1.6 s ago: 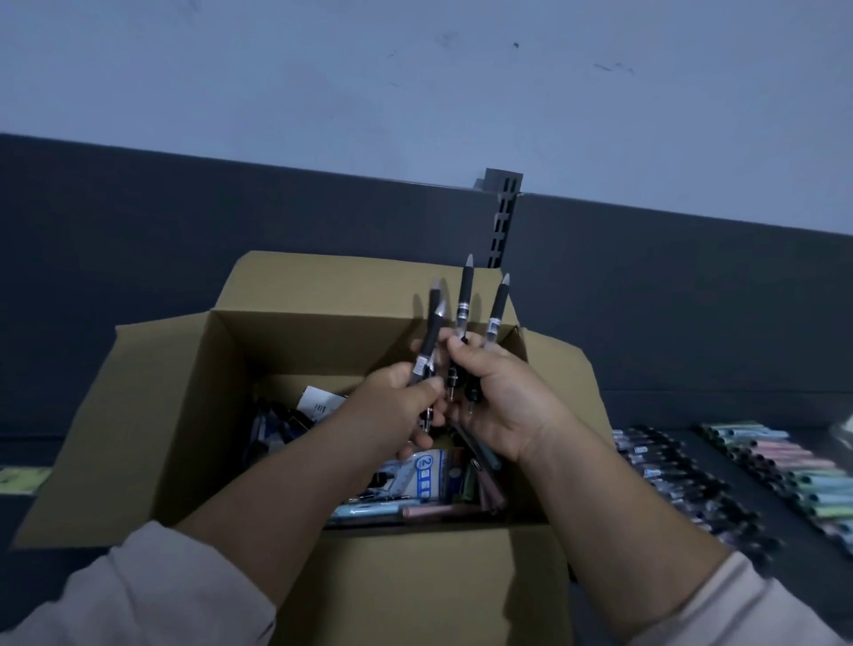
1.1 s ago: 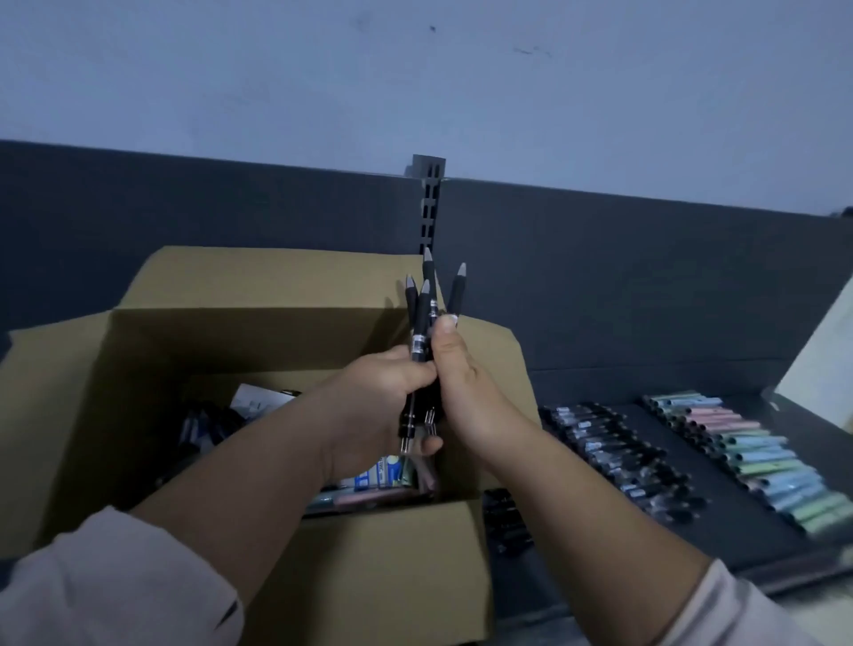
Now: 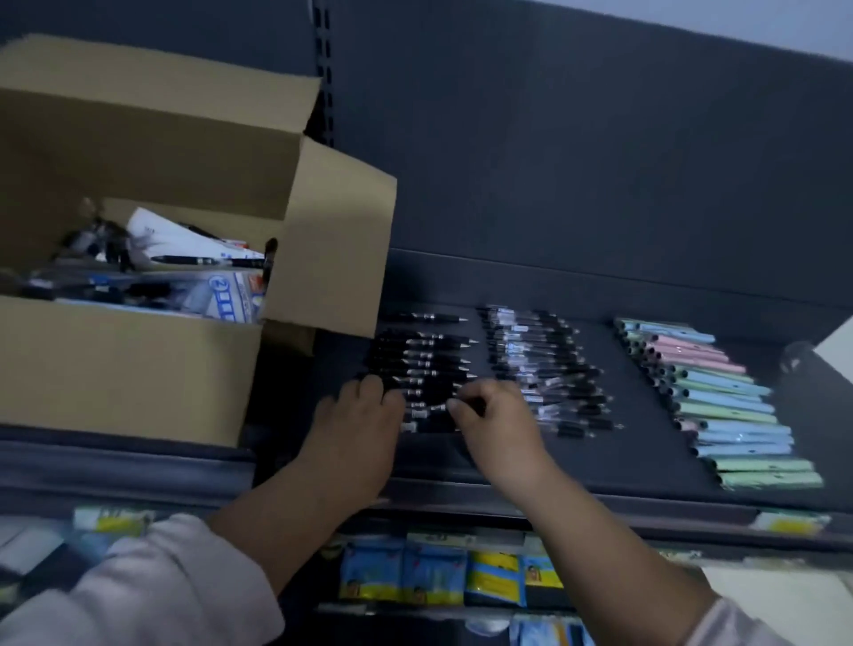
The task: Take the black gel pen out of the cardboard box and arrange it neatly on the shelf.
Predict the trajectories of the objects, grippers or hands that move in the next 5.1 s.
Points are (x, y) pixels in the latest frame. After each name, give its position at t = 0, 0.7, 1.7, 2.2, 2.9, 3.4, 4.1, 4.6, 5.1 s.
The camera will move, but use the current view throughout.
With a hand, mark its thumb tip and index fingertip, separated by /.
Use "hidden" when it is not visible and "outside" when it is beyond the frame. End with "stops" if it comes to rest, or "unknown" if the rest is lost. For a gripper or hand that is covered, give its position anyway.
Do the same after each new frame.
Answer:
bunch of black gel pens: (429, 416) (424, 433) (424, 433) (424, 433) hidden hidden hidden hidden hidden
bunch of black and clear gel pens: hidden hidden hidden hidden hidden hidden (182, 257) (95, 218) (79, 278)
left hand: (379, 425)/(394, 395) (412, 432)/(389, 375) (430, 434)/(397, 369) (419, 315)/(411, 220) (41, 239)/(50, 184) outside/(18, 152) outside outside outside
right hand: (451, 396)/(454, 393) (506, 423)/(490, 400) (516, 428)/(510, 410) (440, 277)/(437, 237) (127, 277)/(137, 230) (69, 251)/(103, 247) (185, 267)/(195, 262) (111, 241)/(101, 230) (81, 306)/(103, 293)

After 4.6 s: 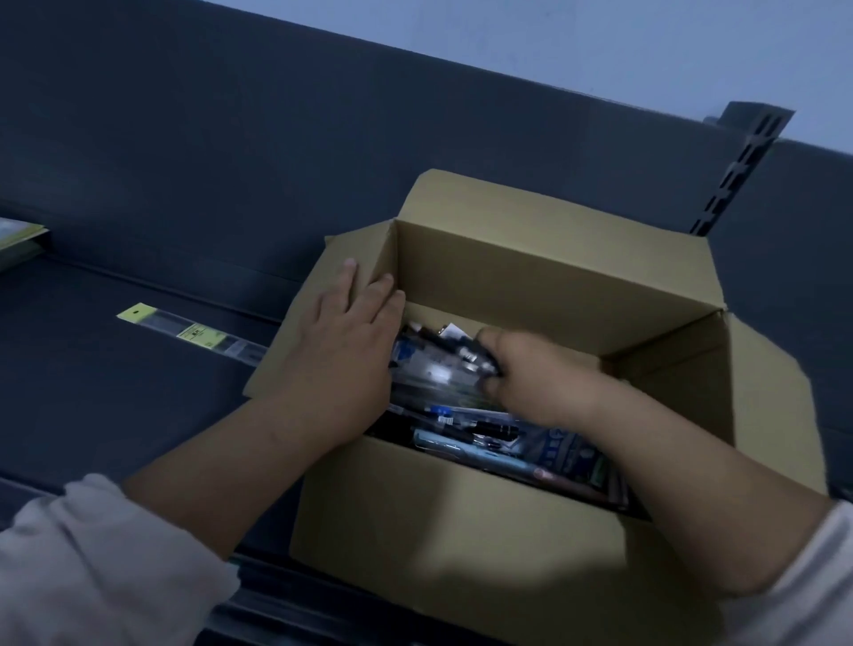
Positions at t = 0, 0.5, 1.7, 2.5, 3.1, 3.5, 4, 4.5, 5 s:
bunch of black and clear gel pens: (469, 354) (433, 408) (457, 413) (536, 325) (623, 317) outside outside outside outside
left hand: (383, 354)/(399, 275) (381, 353)/(399, 276) (389, 351)/(404, 281) (505, 336)/(495, 323) (561, 314)/(533, 283) outside/(845, 456) outside outside outside
right hand: (478, 379)/(478, 370) (446, 446)/(446, 425) (478, 451)/(457, 423) (516, 372)/(510, 337) (580, 307)/(586, 291) (822, 345)/(830, 346) outside outside outside

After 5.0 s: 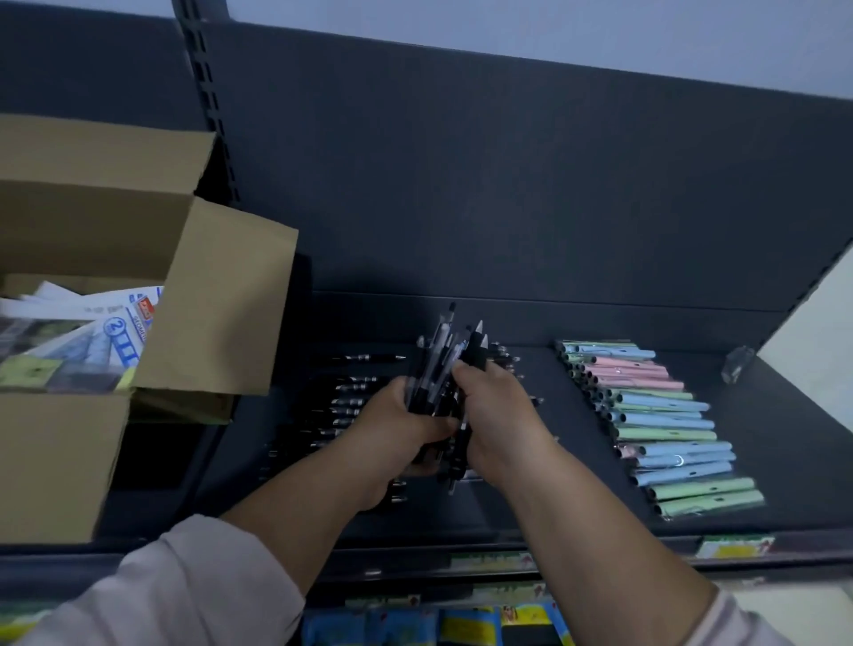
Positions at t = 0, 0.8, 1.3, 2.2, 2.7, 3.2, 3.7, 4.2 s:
bunch of black and clear gel pens: (440, 393) (308, 390) (338, 399) (427, 402) (470, 403) (472, 393) (481, 374) (482, 362)
left hand: (461, 419)/(450, 392) (340, 412)/(327, 388) (364, 424)/(369, 403) (442, 409)/(446, 408) (461, 415)/(451, 415) (464, 390)/(462, 392) (480, 383)/(482, 388) (473, 357)/(481, 362)
right hand: (449, 369)/(427, 360) (429, 382)/(440, 384) (406, 367)/(385, 388) (470, 370)/(471, 372) (480, 361)/(487, 365) (481, 362)/(483, 365) (476, 355)/(481, 359) (476, 346)/(484, 350)

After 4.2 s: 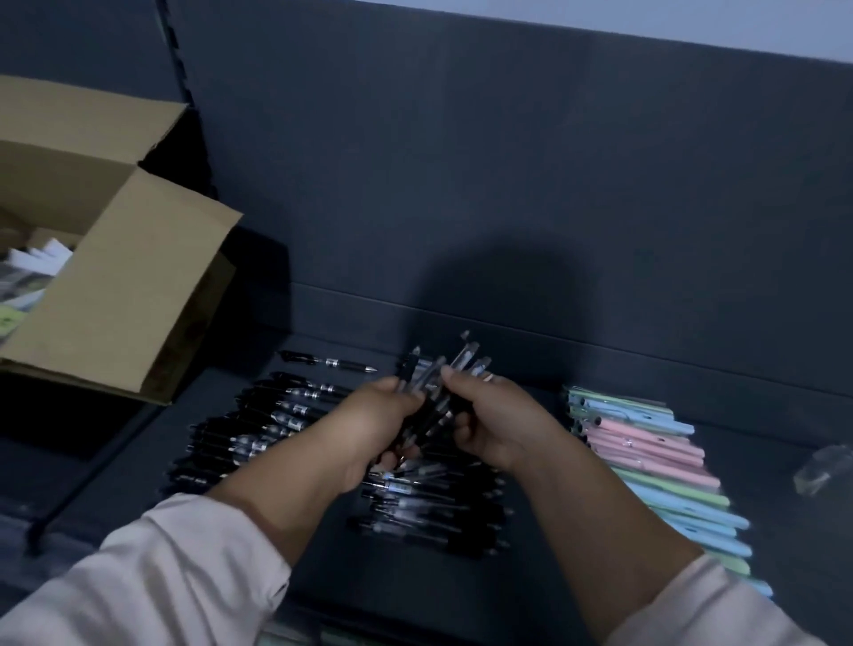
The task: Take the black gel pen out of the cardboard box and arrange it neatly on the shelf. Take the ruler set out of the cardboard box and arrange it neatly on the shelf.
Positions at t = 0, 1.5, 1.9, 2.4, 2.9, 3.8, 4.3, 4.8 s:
bunch of black and clear gel pens: (435, 397) (325, 404) (320, 409) (422, 380) hidden hidden hidden hidden
left hand: (423, 389)/(431, 397) (350, 396)/(353, 398) (338, 406)/(347, 393) (428, 399)/(438, 399) (446, 433)/(445, 400) (235, 414)/(234, 375) (226, 424)/(226, 368) outside/(53, 364)
right hand: (435, 376)/(441, 384) (414, 342)/(420, 339) (472, 390)/(480, 390) (489, 371)/(493, 372) (577, 363)/(577, 367) (300, 396)/(311, 397) (310, 401)/(323, 414) (143, 371)/(176, 294)

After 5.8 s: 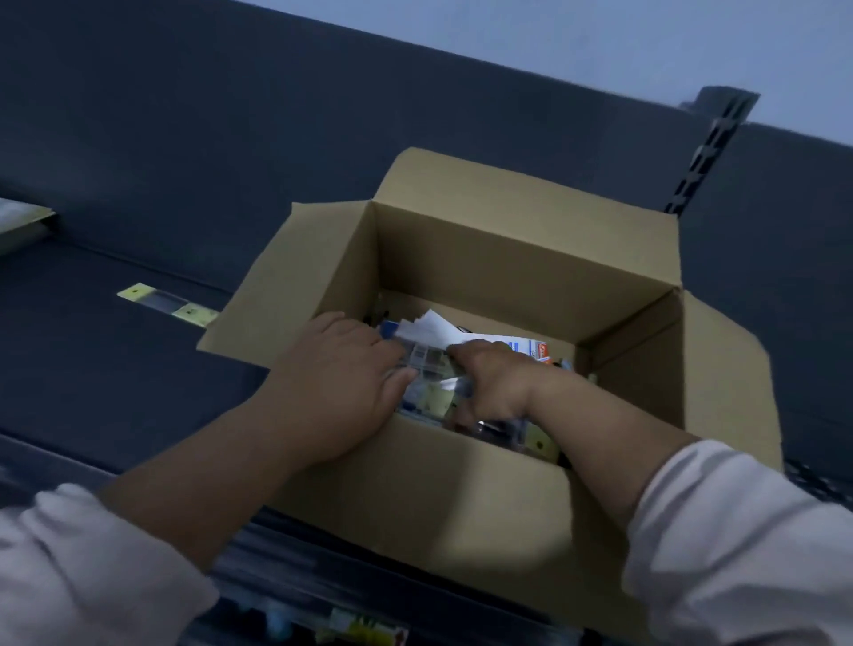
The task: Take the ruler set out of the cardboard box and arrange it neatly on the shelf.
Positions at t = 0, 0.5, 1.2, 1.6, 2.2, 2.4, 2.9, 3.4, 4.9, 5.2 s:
bundle of packaged rulers with blue-and-white set square pack: (433, 380) (426, 373) (430, 364) (479, 362) (465, 337) (459, 338) (458, 338) (450, 334) (689, 501) (719, 545)
clear ruler in sleeve with yellow labels: hidden (446, 388) (450, 381) (503, 321) (510, 287) (503, 294) (515, 295) (470, 305) (814, 519) outside
single black gel pen: hidden hidden hidden (513, 356) (503, 329) (500, 341) (521, 337) (504, 319) hidden hidden
left hand: (412, 360)/(399, 364) (413, 362)/(406, 358) (413, 361)/(402, 363) (439, 360)/(430, 339) (496, 305)/(502, 302) (480, 306)/(487, 304) (475, 304)/(465, 302) (474, 304)/(462, 296) (821, 520)/(803, 508) outside
right hand: (449, 429)/(452, 375) (460, 414)/(459, 373) (474, 413)/(466, 383) (493, 364)/(486, 339) (484, 333)/(469, 305) (476, 341)/(476, 308) (504, 328)/(510, 312) (481, 326)/(471, 302) (757, 558)/(751, 557) (835, 571)/(840, 563)

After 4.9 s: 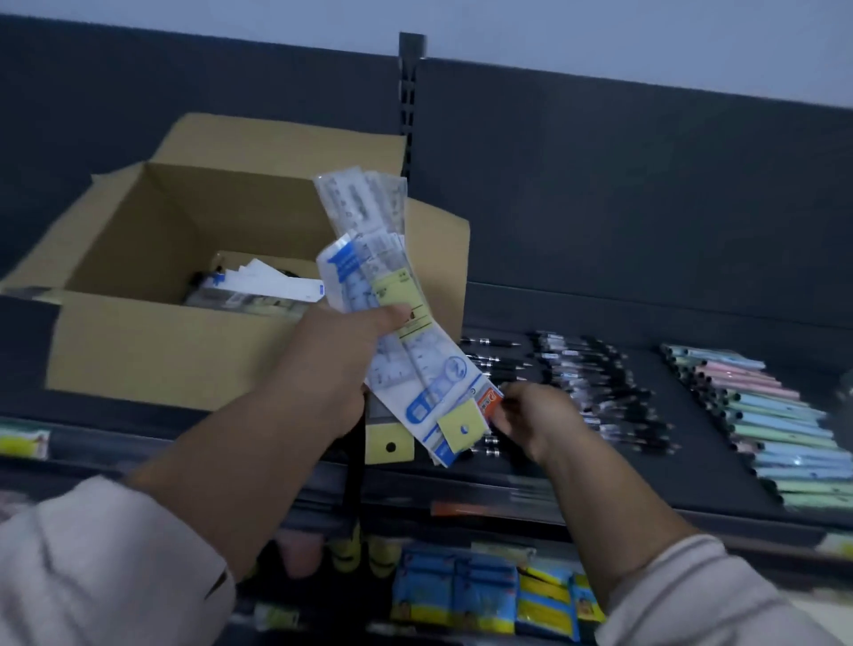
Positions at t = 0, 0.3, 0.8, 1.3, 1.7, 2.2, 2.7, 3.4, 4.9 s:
bundle of packaged rulers with blue-and-white set square pack: (397, 340) (413, 366) (350, 383) outside outside outside outside outside outside
clear ruler in sleeve with yellow labels: (405, 306) (417, 331) (354, 325) outside outside outside outside outside (19, 306)
left hand: (410, 306)/(395, 299) (422, 326)/(411, 317) (363, 330)/(359, 320) outside outside outside outside outside outside
right hand: (499, 391)/(496, 392) (536, 382)/(538, 375) (339, 351)/(372, 320) outside outside outside outside outside outside/(29, 297)

